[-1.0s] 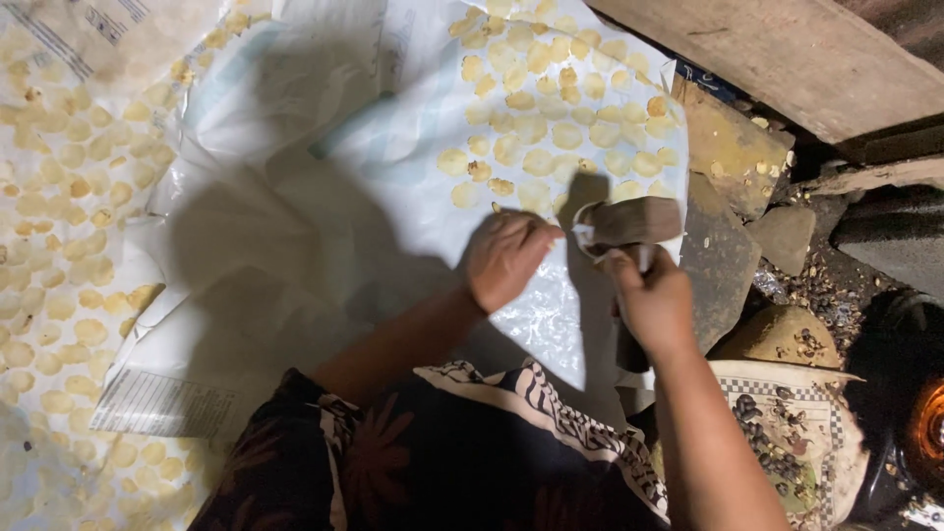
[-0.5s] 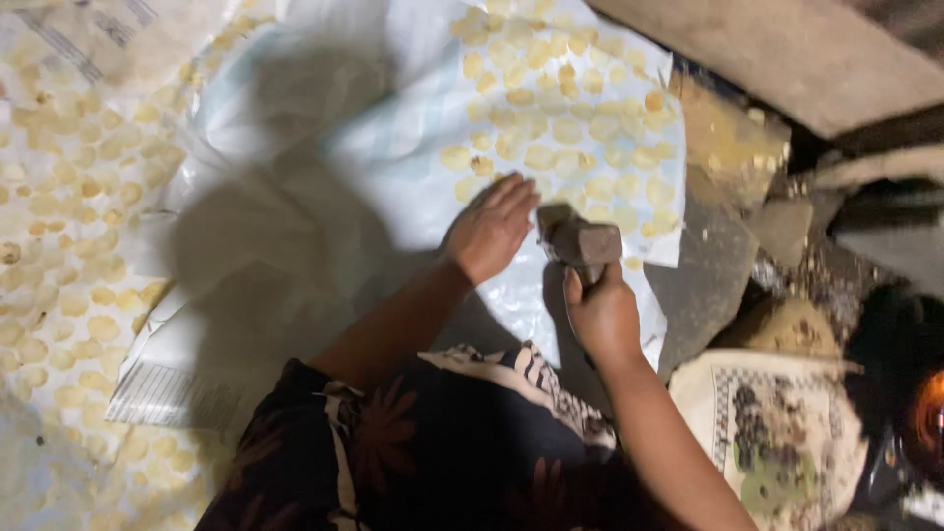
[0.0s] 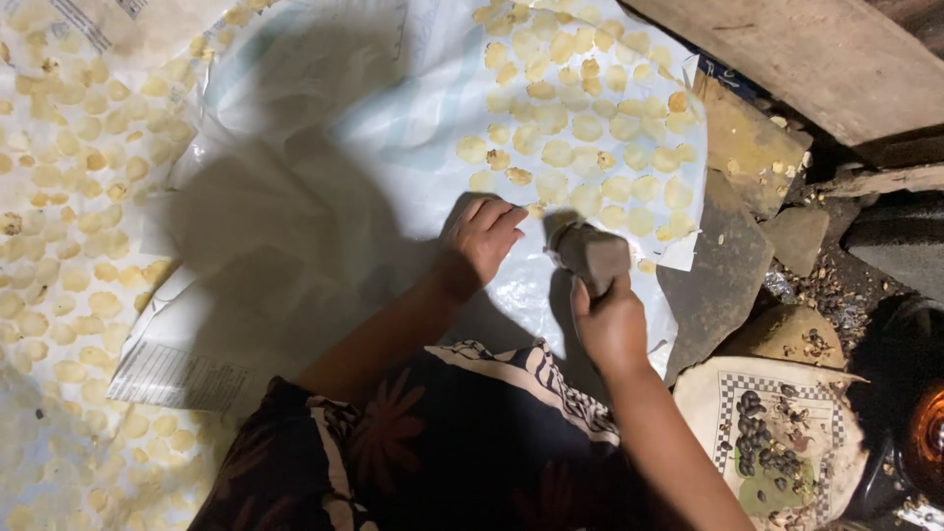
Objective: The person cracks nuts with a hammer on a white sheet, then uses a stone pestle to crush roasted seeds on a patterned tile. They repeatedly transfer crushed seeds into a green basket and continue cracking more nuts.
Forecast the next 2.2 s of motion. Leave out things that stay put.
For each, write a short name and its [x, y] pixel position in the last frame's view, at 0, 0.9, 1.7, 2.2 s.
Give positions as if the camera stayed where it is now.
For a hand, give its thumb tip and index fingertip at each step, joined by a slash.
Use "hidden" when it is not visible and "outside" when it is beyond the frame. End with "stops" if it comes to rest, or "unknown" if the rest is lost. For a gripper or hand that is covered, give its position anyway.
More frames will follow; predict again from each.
metal hammer with dark handle: [593, 258] [629, 279] [581, 236] [556, 257]
left hand: [525, 233]/[524, 217] [521, 239]/[519, 224] [493, 232]/[493, 227] [499, 216]/[493, 211]
right hand: [582, 288]/[609, 295] [602, 286]/[624, 271] [564, 273]/[590, 274] [545, 295]/[574, 286]

